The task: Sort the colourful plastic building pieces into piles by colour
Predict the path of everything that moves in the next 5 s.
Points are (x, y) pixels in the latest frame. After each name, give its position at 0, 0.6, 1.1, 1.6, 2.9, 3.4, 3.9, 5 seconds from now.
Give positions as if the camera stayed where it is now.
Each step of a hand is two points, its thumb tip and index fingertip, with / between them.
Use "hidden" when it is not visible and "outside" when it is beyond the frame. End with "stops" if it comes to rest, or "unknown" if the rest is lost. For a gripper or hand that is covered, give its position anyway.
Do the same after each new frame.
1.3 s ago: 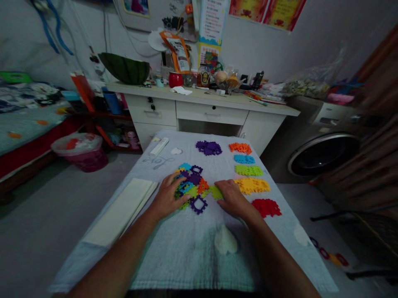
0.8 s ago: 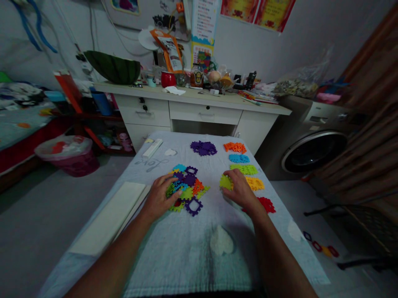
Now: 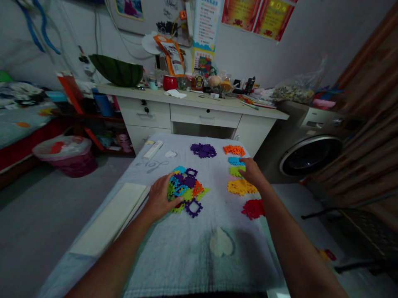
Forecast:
orange building piece: (197, 189) (197, 189) (200, 188) (201, 191) hidden hidden (235, 147) hidden
left hand: (181, 197)/(175, 174) (185, 214)/(178, 178) (185, 209)/(181, 179) (185, 203)/(180, 181) stops
right hand: (239, 171)/(237, 162) (203, 196)/(197, 189) (205, 193)/(200, 184) (210, 189)/(205, 189) unknown

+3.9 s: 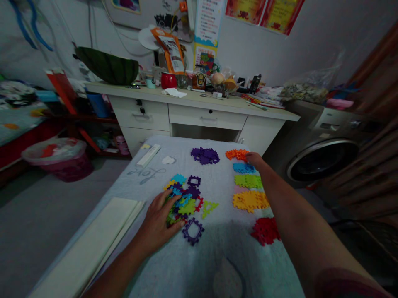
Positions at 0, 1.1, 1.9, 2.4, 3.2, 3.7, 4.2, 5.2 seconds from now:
blue open frame piece: (185, 199) (184, 202) (237, 165) (246, 166) hidden hidden hidden hidden
blue toothed piece: hidden hidden (175, 190) (175, 190) (176, 194) (179, 191) (241, 162) hidden
left hand: (181, 219)/(181, 197) (182, 220)/(178, 195) (178, 212)/(177, 196) (166, 206)/(174, 195) (164, 209)/(171, 193) (167, 208)/(172, 189) (169, 207)/(173, 191) (167, 206)/(171, 194)

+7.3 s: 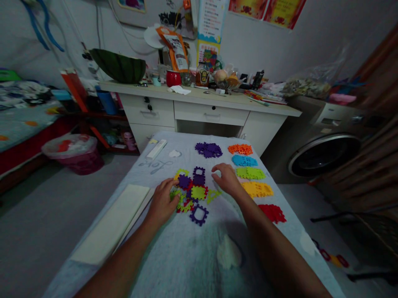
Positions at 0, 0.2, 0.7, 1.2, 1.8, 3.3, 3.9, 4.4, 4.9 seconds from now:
purple solid square piece: (198, 180) (199, 179) (202, 179) (206, 156) (207, 152) hidden hidden hidden hidden
purple square frame piece: (199, 171) (199, 171) (199, 171) (199, 171) (199, 171) (210, 155) hidden hidden hidden
lime green square piece: (198, 192) (198, 192) (198, 192) (198, 192) (198, 192) (198, 192) (198, 194) (202, 190) (242, 171)
right hand: (213, 175)/(211, 172) (201, 183)/(201, 174) (207, 176)/(205, 174) (209, 155)/(210, 154) (210, 159)/(208, 156) (212, 155)/(216, 155) (201, 190)/(199, 183) (203, 199)/(201, 186) (242, 176)/(241, 165)

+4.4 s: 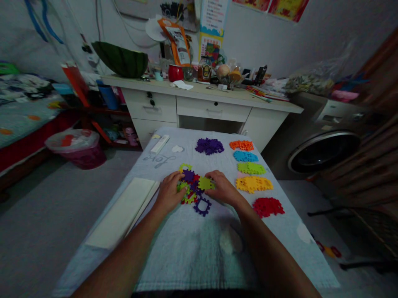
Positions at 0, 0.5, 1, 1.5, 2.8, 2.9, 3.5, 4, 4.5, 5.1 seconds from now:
lime green square piece: (205, 183) (243, 166) hidden hidden hidden hidden hidden hidden hidden hidden
lime green triangle piece: (215, 189) (215, 189) (215, 189) (218, 189) (254, 167) hidden hidden hidden hidden hidden
purple open frame piece: (195, 188) (195, 188) (195, 188) (195, 188) hidden hidden (198, 187) (200, 184) (213, 155) (209, 146)
right hand: (206, 192)/(204, 179) (243, 171)/(242, 161) (229, 176)/(227, 167) (224, 190)/(217, 186) (257, 168)/(255, 164) (243, 170)/(241, 166) (206, 196)/(196, 179) (204, 184)/(199, 182) (215, 155)/(214, 154) (213, 150)/(210, 147)

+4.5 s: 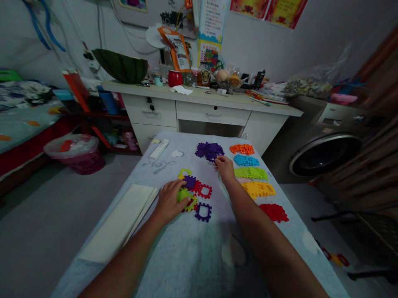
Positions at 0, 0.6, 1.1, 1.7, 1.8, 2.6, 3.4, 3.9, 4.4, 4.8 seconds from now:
purple open frame piece: (213, 160) (208, 150) hidden hidden hidden hidden hidden hidden hidden hidden
purple solid square piece: (190, 181) (190, 181) (191, 181) (199, 175) (201, 174) (208, 159) (210, 156) (210, 156) hidden hidden
red solid square piece: (197, 187) (197, 187) (197, 187) (197, 187) (197, 187) (197, 187) (197, 187) (195, 185) (205, 161) (233, 146)
right hand: (216, 159)/(214, 158) (213, 155)/(209, 151) (189, 189)/(189, 178) (203, 173)/(200, 170) (205, 171)/(203, 168) (211, 160)/(212, 157) (203, 170)/(202, 170) (201, 181)/(199, 181) (210, 161)/(211, 160) (235, 147)/(238, 145)

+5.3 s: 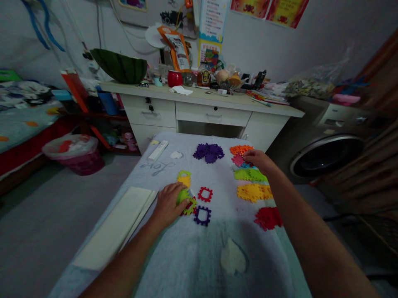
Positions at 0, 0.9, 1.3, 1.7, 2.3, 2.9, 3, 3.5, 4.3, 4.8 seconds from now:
red solid square piece: (239, 160) (267, 216) hidden hidden hidden hidden hidden hidden hidden hidden
red square frame piece: (205, 195) (205, 195) (204, 194) (210, 194) (278, 215) hidden hidden hidden hidden hidden
purple square frame piece: (202, 215) (202, 215) (202, 215) (202, 215) (202, 215) (203, 215) (203, 215) (207, 207) (223, 201) (250, 214)
right hand: (242, 158)/(244, 157) (265, 204)/(262, 204) (211, 206)/(205, 194) (213, 202)/(212, 197) (279, 220)/(278, 215) (205, 229)/(202, 210) (202, 230)/(199, 208) (210, 218)/(203, 199) (229, 211)/(222, 193) (256, 222)/(251, 204)

